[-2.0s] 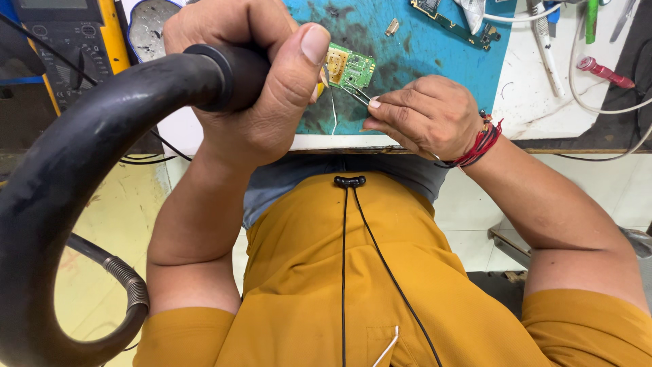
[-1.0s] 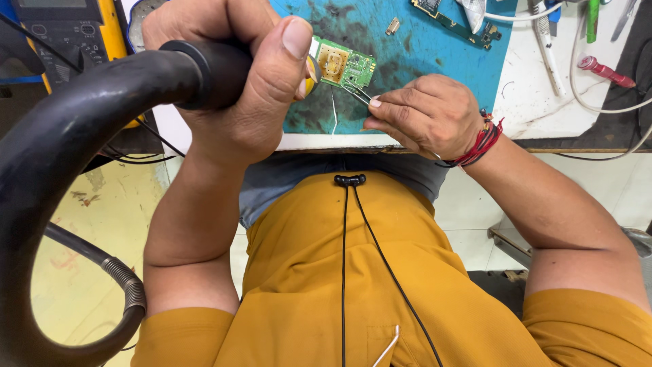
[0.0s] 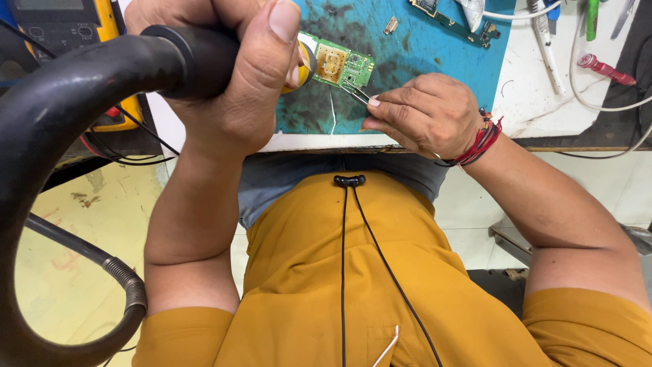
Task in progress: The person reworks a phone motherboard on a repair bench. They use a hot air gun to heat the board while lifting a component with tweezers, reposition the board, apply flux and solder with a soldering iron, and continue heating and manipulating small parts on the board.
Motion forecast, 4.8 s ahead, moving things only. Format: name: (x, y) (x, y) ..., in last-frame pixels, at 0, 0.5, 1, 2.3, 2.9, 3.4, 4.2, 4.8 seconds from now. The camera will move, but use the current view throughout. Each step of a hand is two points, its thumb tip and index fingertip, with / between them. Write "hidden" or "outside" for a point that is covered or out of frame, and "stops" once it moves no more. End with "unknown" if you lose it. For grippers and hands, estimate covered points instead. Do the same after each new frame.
black and yellow hot air gun: (271, 69) (272, 62) (300, 56) (312, 48) (304, 44) (288, 45) (273, 58) (264, 65)
left hand: (286, 5)/(273, 67) outside/(274, 51) outside/(304, 55) (339, 2)/(341, 19) (325, 2)/(330, 8) (307, 5)/outside outside/(281, 51) (277, 7)/(267, 67)

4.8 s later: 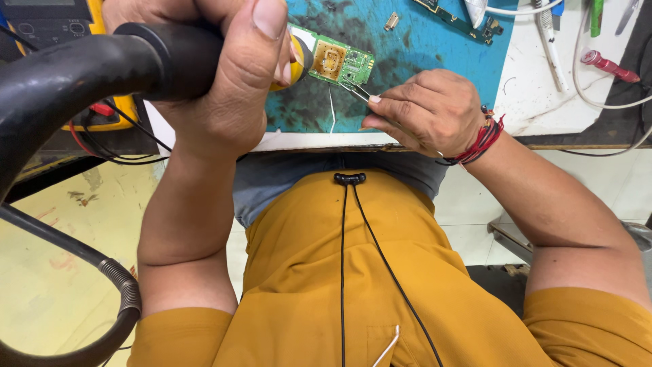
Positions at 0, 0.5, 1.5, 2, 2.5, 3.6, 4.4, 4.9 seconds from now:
black and yellow hot air gun: (261, 63) (265, 72) (261, 78) (258, 75) (284, 56) (308, 45) (299, 43) (292, 39)
left hand: (274, 4)/(264, 65) (277, 14)/(269, 74) (269, 23)/(255, 78) (266, 23)/(255, 75) outside/(288, 36) (330, 3)/(342, 6) outside outside/(317, 13)

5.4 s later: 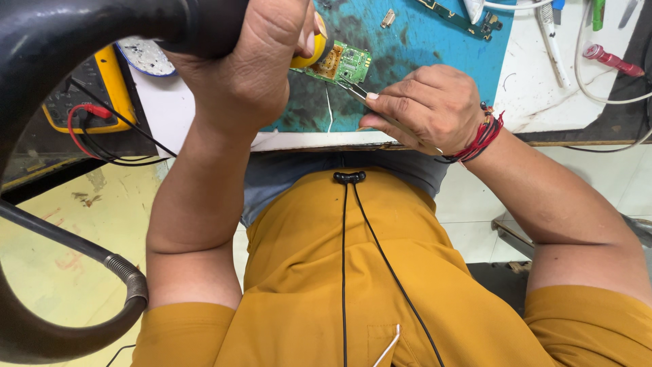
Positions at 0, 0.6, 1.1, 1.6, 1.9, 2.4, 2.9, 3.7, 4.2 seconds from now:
black and yellow hot air gun: (282, 37) (273, 36) (267, 36) (265, 37) (260, 40) (255, 47) (250, 57) (255, 75) (250, 80)
left hand: outside/(302, 21) outside/(290, 22) outside/(280, 25) outside/(281, 25) outside/(274, 22) outside/(255, 20) (259, 0)/(235, 30) (266, 16)/(263, 79) (254, 24)/(254, 81)
right hand: (364, 121)/(373, 101) (364, 120)/(373, 101) (364, 119)/(374, 101) (364, 121)/(373, 101) (367, 121)/(374, 100) (369, 122)/(376, 100) (369, 127)/(372, 105) (389, 111)/(372, 104) (380, 109)/(374, 103)

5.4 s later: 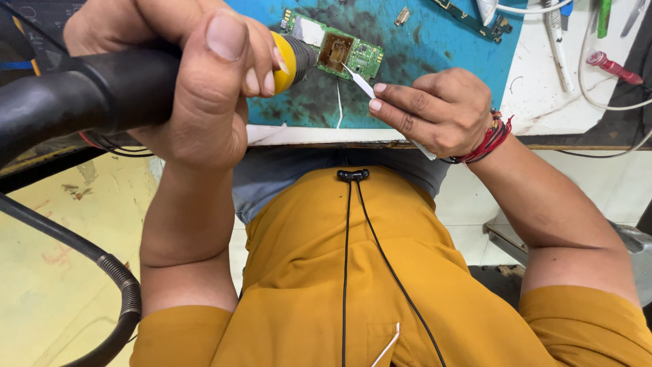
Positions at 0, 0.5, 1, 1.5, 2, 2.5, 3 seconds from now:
black and yellow hot air gun: (232, 74) (172, 123) (158, 172) (152, 187) (140, 187) hidden hidden
metal tweezers: (389, 111) (396, 71) (507, 26) (459, 96) (447, 89) stops
flux-stained square metal shield: (335, 52) (333, 10) hidden hidden hidden hidden hidden
left hand: (218, 23)/(219, 72) (128, 119)/(140, 137) (87, 208)/(110, 213) (33, 249)/(93, 230) outside/(59, 258) outside/(11, 126) outside/(11, 102)
right hand: (394, 108)/(372, 103) (392, 64)/(385, 60) (469, 8)/outside (441, 91)/(457, 74) (428, 86)/(446, 68) stops

